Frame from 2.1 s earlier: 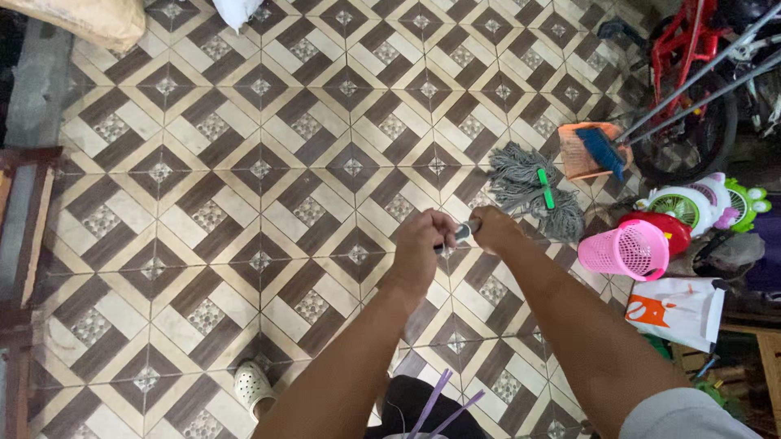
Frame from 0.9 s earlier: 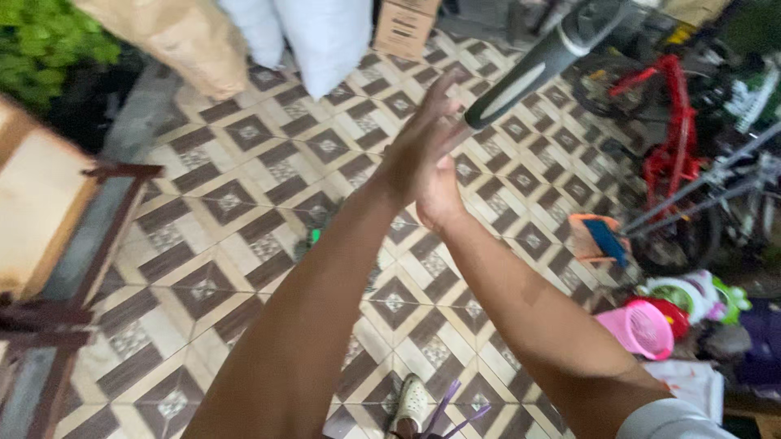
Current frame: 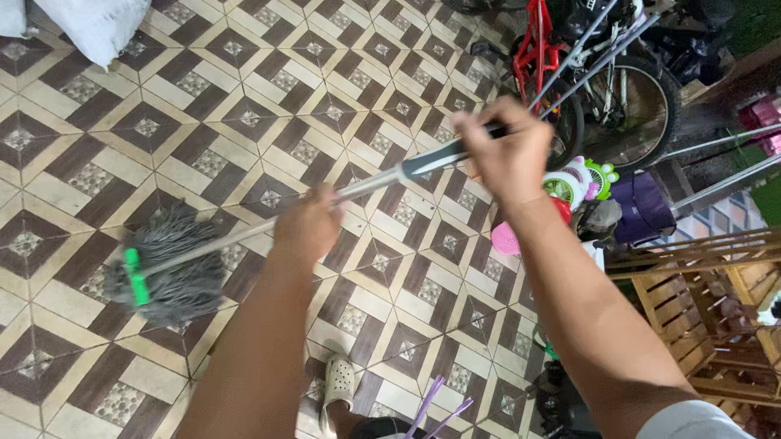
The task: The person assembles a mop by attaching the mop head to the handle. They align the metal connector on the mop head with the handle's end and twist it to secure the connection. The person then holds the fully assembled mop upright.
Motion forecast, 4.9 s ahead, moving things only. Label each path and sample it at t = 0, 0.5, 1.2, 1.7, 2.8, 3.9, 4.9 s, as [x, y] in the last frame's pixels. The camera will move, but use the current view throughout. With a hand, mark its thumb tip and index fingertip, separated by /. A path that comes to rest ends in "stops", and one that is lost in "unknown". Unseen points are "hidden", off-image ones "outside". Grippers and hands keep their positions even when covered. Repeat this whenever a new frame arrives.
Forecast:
gray string mop with metal handle and green clamp: [293, 217] [39, 324] [223, 228] [384, 182] [30, 295] [351, 161] [255, 181]
left hand: [336, 213]/[329, 208] [166, 310]/[131, 293] [309, 223]/[283, 211] [456, 188]/[446, 166] [150, 287]/[128, 287] [417, 158]/[404, 149] [346, 196]/[313, 175]
right hand: [460, 121]/[475, 134] [216, 288]/[229, 268] [381, 157]/[384, 180] [599, 91]/[589, 116] [189, 247]/[191, 250] [554, 50]/[543, 71] [438, 115]/[433, 120]

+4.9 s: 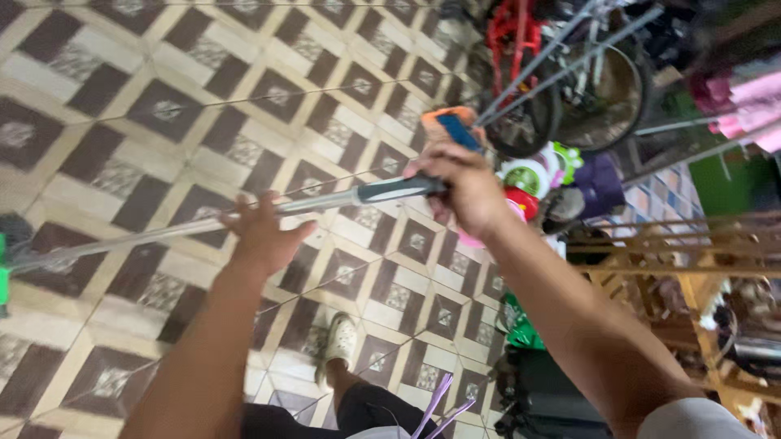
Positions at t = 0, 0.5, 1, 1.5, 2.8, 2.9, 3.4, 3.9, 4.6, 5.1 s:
gray string mop with metal handle and green clamp: [201, 226] [413, 188] [394, 192] [345, 191] [47, 177] [129, 169] [380, 164] [317, 163] outside [241, 152]
left hand: [313, 226]/[274, 196] [481, 201]/[460, 174] [466, 195]/[457, 171] [416, 178]/[412, 166] [214, 183]/[185, 173] [269, 177]/[241, 159] [472, 171]/[461, 157] [415, 155]/[403, 152] [122, 167]/[78, 144] [329, 164]/[302, 134]
right hand: [428, 162]/[421, 167] [689, 136]/[665, 134] [709, 99]/[684, 116] [663, 48]/[640, 73] [270, 157]/[262, 148] [333, 147]/[328, 139] [596, 112]/[587, 117] [509, 127]/[496, 110] [203, 148]/[187, 127] [431, 132]/[417, 111]

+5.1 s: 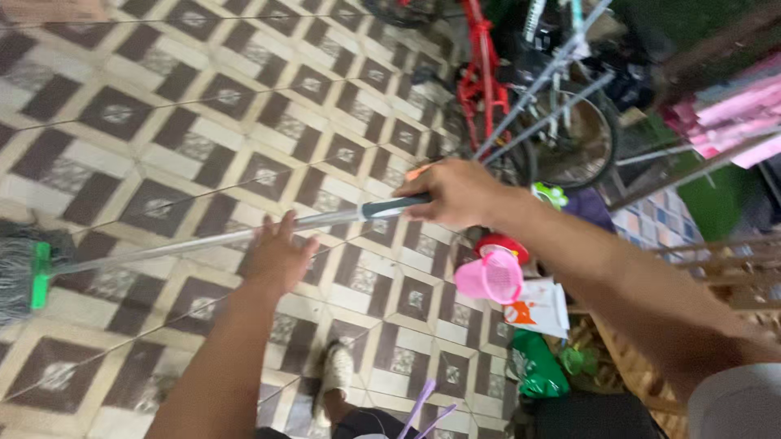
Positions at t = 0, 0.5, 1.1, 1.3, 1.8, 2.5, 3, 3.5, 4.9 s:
gray string mop with metal handle and green clamp: [226, 239] [306, 221] outside outside [54, 329] [336, 202] [160, 217] [255, 180] [273, 151]
left hand: [314, 236]/[288, 207] [380, 207]/[368, 199] [126, 293]/[91, 265] [37, 364]/outside [192, 289]/[154, 284] [400, 210]/[385, 201] [230, 245]/[213, 230] [330, 207]/[311, 194] [344, 199]/[327, 176]
right hand: [406, 214]/[393, 194] [497, 180]/[480, 164] [210, 263]/[194, 253] [81, 358]/[69, 350] [265, 269]/[242, 247] [510, 184]/[498, 168] [321, 238]/[313, 216] [425, 189]/[414, 169] [414, 198]/[407, 178]

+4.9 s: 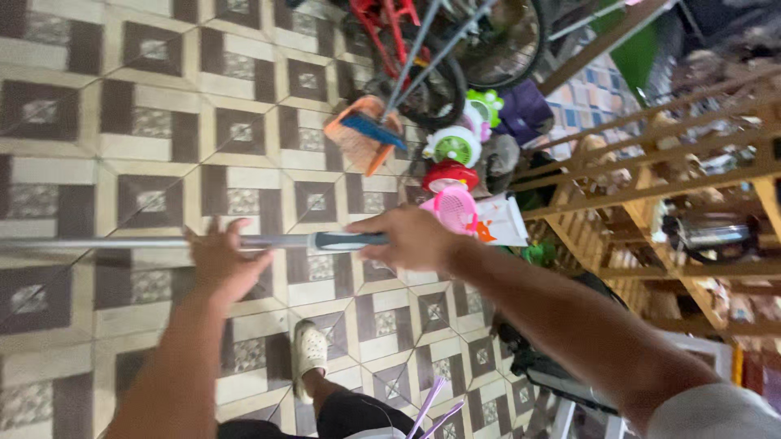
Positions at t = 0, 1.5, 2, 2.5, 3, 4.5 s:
gray string mop with metal handle and green clamp: [153, 243] [31, 360] [231, 251] [29, 401] outside outside
left hand: [275, 252]/[246, 224] [142, 293]/[129, 286] [312, 206]/[291, 194] [165, 316]/[123, 307] outside outside
right hand: [361, 260]/[346, 231] [227, 245]/[210, 225] [436, 109]/[437, 102] [244, 252]/[243, 241] outside outside

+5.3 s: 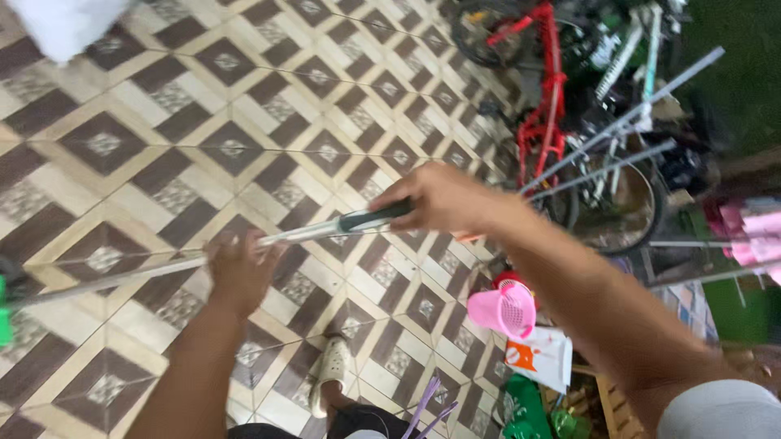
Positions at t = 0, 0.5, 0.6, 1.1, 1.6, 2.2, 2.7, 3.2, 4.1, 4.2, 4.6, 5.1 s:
gray string mop with metal handle and green clamp: [189, 263] [401, 163] [391, 118] [241, 117] [264, 167] [378, 216] [235, 209] [61, 206] [357, 245] [313, 243] outside [39, 300]
left hand: [285, 249]/[261, 231] [454, 142]/[437, 141] [443, 93]/[431, 92] outside [182, 64]/[186, 59] [342, 180]/[344, 186] outside unknown
right hand: [393, 231]/[370, 209] [588, 79]/[562, 67] [487, 93]/[485, 59] [204, 133]/[206, 127] [263, 190]/[259, 173] [381, 230]/[382, 227] [238, 216]/[248, 218] outside/[21, 204] [342, 248]/[341, 250] [298, 242]/[300, 244] outside/[7, 266] [47, 286]/[77, 276]

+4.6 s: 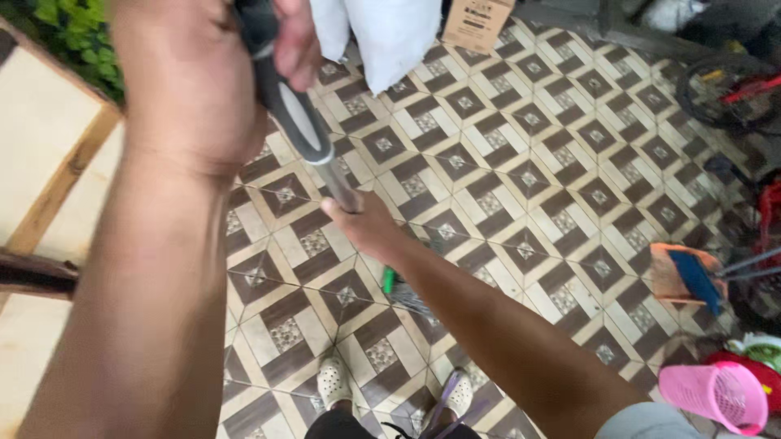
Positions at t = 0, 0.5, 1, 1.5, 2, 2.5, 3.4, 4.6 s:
gray string mop with metal handle and green clamp: [356, 213] [386, 240] [574, 294] [451, 213] [304, 185] [410, 197] [499, 265] [424, 262]
left hand: outside/[285, 40] [217, 102]/[245, 134] [517, 258]/[526, 264] [403, 104]/[415, 110] outside outside/[436, 43] [433, 220]/[440, 224] [280, 134]/[304, 149]
right hand: [327, 205]/[343, 223] [356, 242]/[364, 241] [542, 301]/[549, 299] [423, 213]/[438, 226] [287, 170]/[292, 166] [370, 192]/[391, 221] [478, 267]/[483, 269] [374, 246]/[387, 250]

